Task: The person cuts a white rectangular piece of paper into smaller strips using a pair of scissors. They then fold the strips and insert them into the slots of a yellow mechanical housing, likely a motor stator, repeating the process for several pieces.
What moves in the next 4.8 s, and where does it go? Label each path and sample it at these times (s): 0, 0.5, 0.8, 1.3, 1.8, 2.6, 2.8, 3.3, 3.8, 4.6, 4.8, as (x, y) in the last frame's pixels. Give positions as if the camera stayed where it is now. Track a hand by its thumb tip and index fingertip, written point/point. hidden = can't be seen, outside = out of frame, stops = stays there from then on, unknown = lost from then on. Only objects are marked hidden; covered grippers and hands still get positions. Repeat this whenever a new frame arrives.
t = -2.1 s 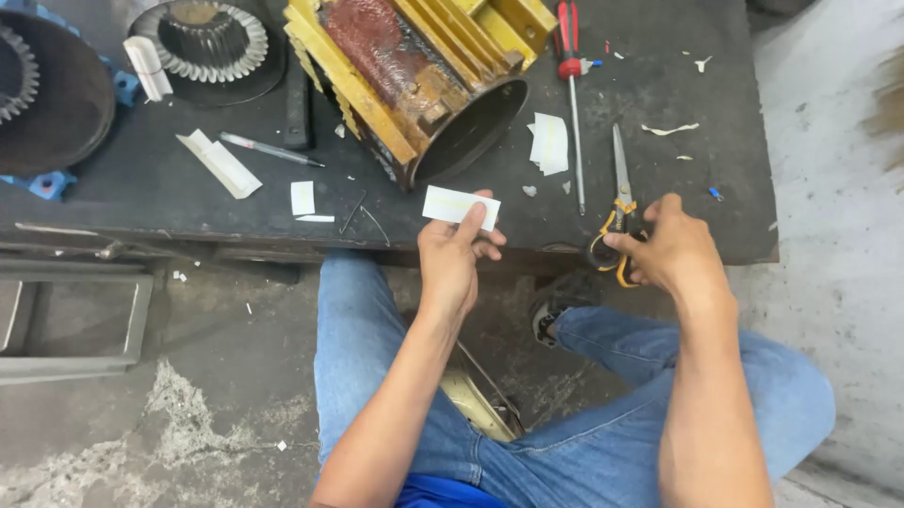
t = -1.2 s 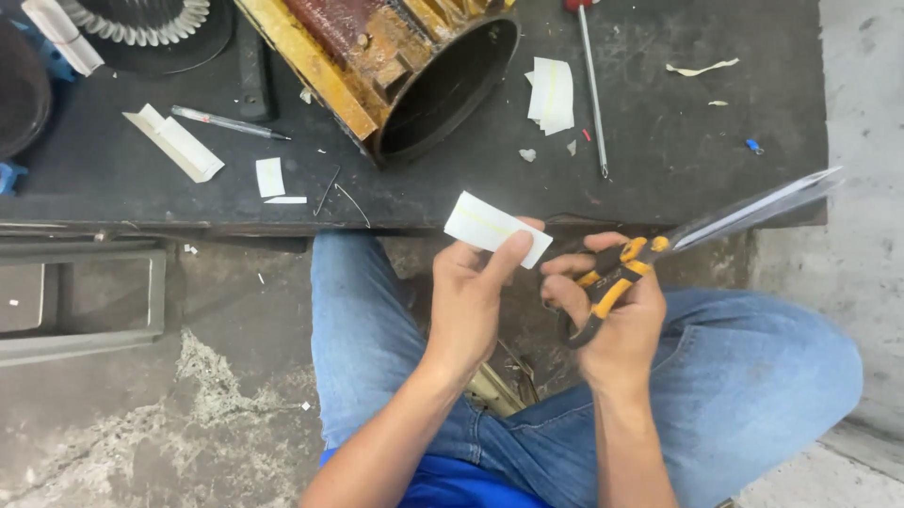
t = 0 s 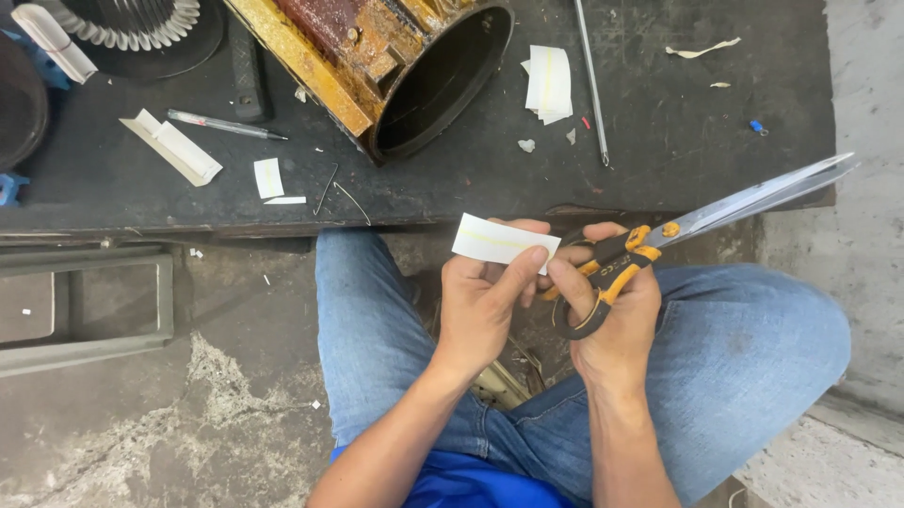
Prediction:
scissors with orange and black handles: (664, 233) (640, 233) (567, 262) (639, 248) (640, 249) (638, 251) (649, 258) (636, 253) (532, 282) (513, 277) (511, 276)
white paper strip: (504, 243) (501, 250) (444, 230) (481, 270) (499, 263) (505, 276) (507, 278) (502, 281) (468, 259) (458, 251) (456, 249)
left hand: (542, 252)/(547, 230) (533, 262)/(533, 257) (476, 232)/(492, 267) (503, 274)/(514, 277) (526, 281)/(527, 237) (496, 259)/(518, 252) (490, 256)/(518, 257) (528, 277)/(533, 286) (486, 251)/(499, 247) (474, 245)/(487, 234) (471, 243)/(485, 233)
right hand: (548, 262)/(586, 231) (531, 272)/(566, 233) (509, 313)/(524, 272) (532, 286)/(570, 247) (537, 284)/(575, 252) (540, 295)/(568, 260) (543, 296)/(576, 258) (535, 291)/(570, 254) (488, 339)/(485, 294) (483, 335)/(496, 331) (484, 330)/(487, 313)

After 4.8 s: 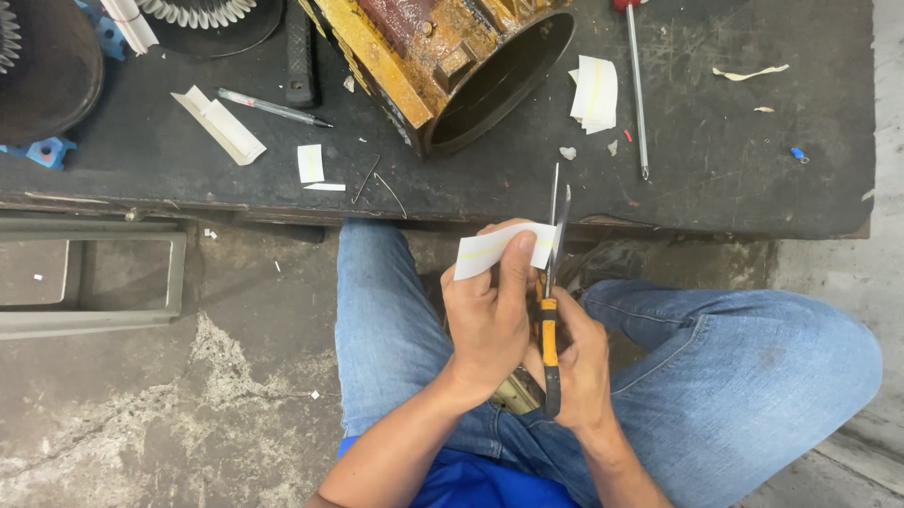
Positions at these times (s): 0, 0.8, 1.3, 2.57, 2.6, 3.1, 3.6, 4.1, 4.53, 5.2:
scissors with orange and black handles: (549, 278) (546, 277) (547, 277) (548, 285) (547, 286) (542, 287) (541, 288) (540, 286) (686, 252) (658, 265)
white paper strip: (504, 246) (496, 242) (493, 233) (499, 231) (499, 231) (497, 229) (501, 230) (502, 232) (531, 316) (542, 323)
left hand: (521, 240)/(533, 232) (518, 241)/(529, 239) (517, 234)/(498, 277) (525, 244)/(486, 275) (525, 244)/(481, 277) (520, 245)/(490, 274) (524, 250)/(486, 275) (523, 248)/(482, 275) (540, 329)/(507, 350) (553, 335)/(541, 313)
right hand: (521, 328)/(520, 312) (513, 334)/(512, 313) (518, 334)/(518, 313) (524, 343)/(521, 318) (524, 343)/(521, 318) (522, 345)/(518, 322) (516, 341)/(516, 320) (514, 342)/(515, 321) (584, 299)/(609, 261) (564, 304)/(594, 272)

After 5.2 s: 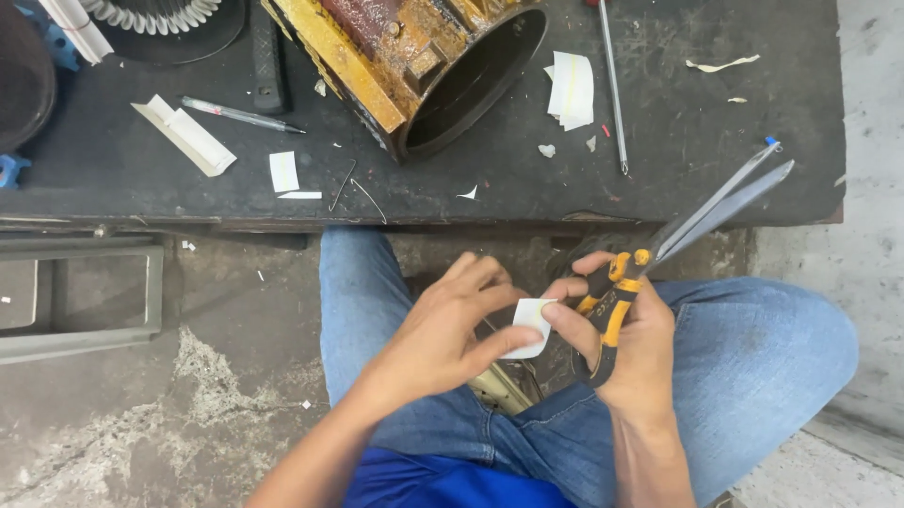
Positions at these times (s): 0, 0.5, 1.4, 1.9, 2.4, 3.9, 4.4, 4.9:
scissors with orange and black handles: (640, 261) (635, 271) (531, 308) (529, 306) (531, 305) (532, 303) (527, 305) (522, 312)
white paper strip: (527, 326) (534, 316) (522, 268) (520, 270) (520, 271) (502, 281) (493, 284) (481, 287)
left hand: (538, 339)/(526, 316) (535, 304)/(534, 330) (510, 271)/(501, 297) (510, 266)/(506, 303) (512, 266)/(510, 301) (503, 268)/(484, 303) (496, 275)/(483, 309) (485, 280)/(460, 309)
right hand: (548, 305)/(577, 271) (548, 297)/(581, 273) (501, 355)/(520, 355) (495, 354)/(512, 352) (539, 363)/(510, 347) (502, 350)/(504, 332) (501, 356)/(504, 331) (502, 365)/(501, 344)

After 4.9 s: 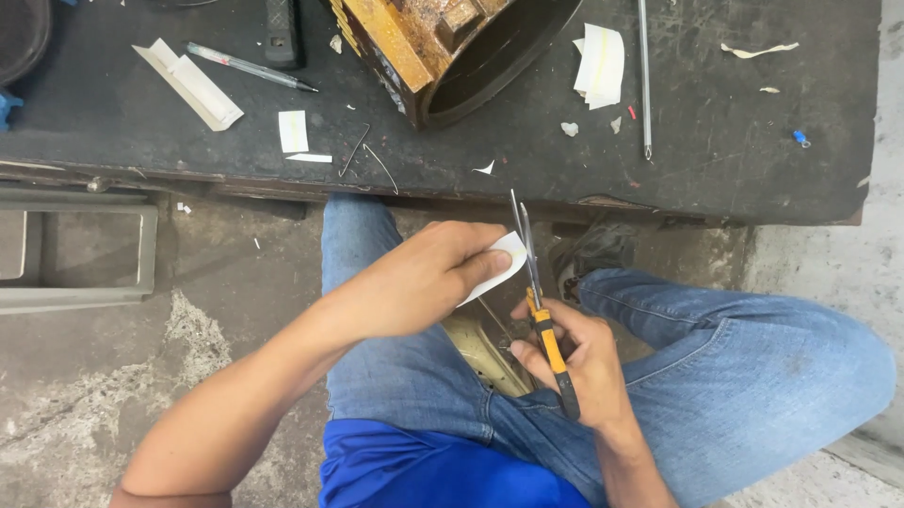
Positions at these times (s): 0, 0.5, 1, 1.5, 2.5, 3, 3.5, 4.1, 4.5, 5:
scissors with orange and black handles: (537, 294) (549, 287) (553, 286) (553, 285) (553, 285) (547, 291) (542, 295) (534, 297) (531, 302) (562, 288)
white paper strip: (501, 264) (518, 254) (536, 260) (533, 256) (535, 256) (522, 257) (509, 265) (498, 274) (491, 275) (486, 270)
left hand: (507, 257)/(479, 285) (524, 237)/(503, 273) (543, 242)/(530, 284) (539, 242)/(525, 280) (539, 239)/(517, 282) (527, 246)/(503, 286) (522, 252)/(515, 303) (509, 268)/(511, 313) (505, 271)/(495, 311) (508, 263)/(487, 294)
right hand: (512, 346)/(513, 324) (511, 342)/(510, 311) (514, 336)/(519, 322) (515, 333)/(513, 326) (513, 329)/(515, 329) (515, 339)/(519, 316) (512, 346)/(515, 322) (507, 346)/(510, 321) (505, 350)/(506, 327) (523, 328)/(526, 307)

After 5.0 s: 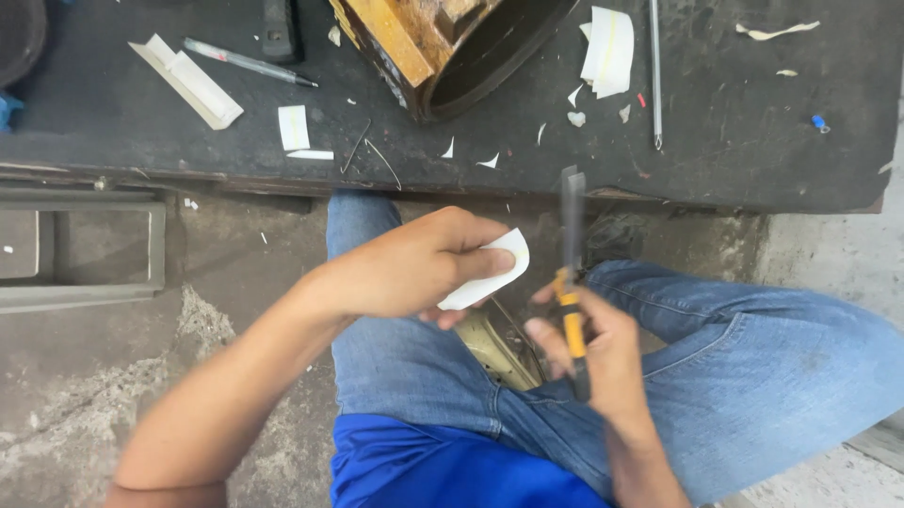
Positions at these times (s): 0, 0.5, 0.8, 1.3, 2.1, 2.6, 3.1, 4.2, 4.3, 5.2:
scissors with orange and black handles: (569, 285) (715, 85) (707, 76) stops
white paper strip: (492, 270) (530, 201) (531, 180) (576, 160) (602, 224) (608, 225) (603, 233) (624, 249) (625, 249) (586, 227)
left hand: (514, 262)/(493, 293) (518, 180)/(555, 186) (507, 169)/(533, 154) (554, 157)/(578, 146) (599, 241)/(615, 206) (585, 238)/(618, 190) (590, 236)/(592, 216) (624, 263)/(607, 308) (626, 260)/(620, 299) (536, 238)/(533, 220)
right hand: (530, 325)/(533, 303) (717, 147)/(743, 94) (653, 181)/(642, 162) (607, 174)/(609, 139) (608, 261)/(631, 196) (625, 238)/(633, 206) (626, 234)/(617, 218) (629, 238)/(626, 245) (624, 229)/(626, 245) (612, 248)/(614, 203)

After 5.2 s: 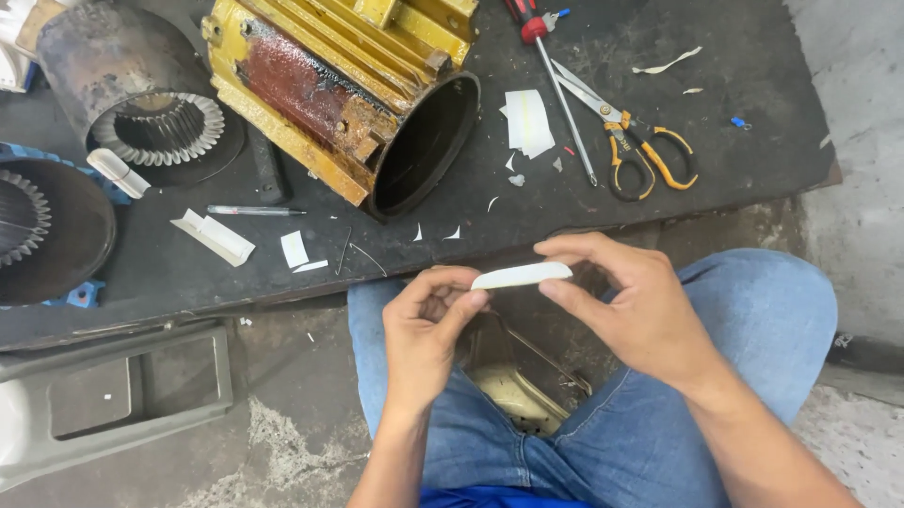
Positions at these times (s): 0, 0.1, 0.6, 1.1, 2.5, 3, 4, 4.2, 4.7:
white paper strip: (521, 275) (517, 280) (431, 314) (457, 368) hidden hidden hidden hidden hidden
left hand: (484, 294)/(478, 279) (482, 293)/(469, 271) (425, 325)/(412, 306) (453, 373)/(449, 365) (335, 243)/(313, 228) (338, 236)/(320, 221) (336, 236)/(325, 219) stops
right hand: (544, 287)/(537, 250) (536, 295)/(532, 253) (485, 185)/(484, 160) (391, 143)/(392, 149) (396, 128)/(393, 113) (404, 165)/(394, 154) (396, 155)/(383, 129) (390, 145)/(384, 141) (464, 177)/(456, 172)

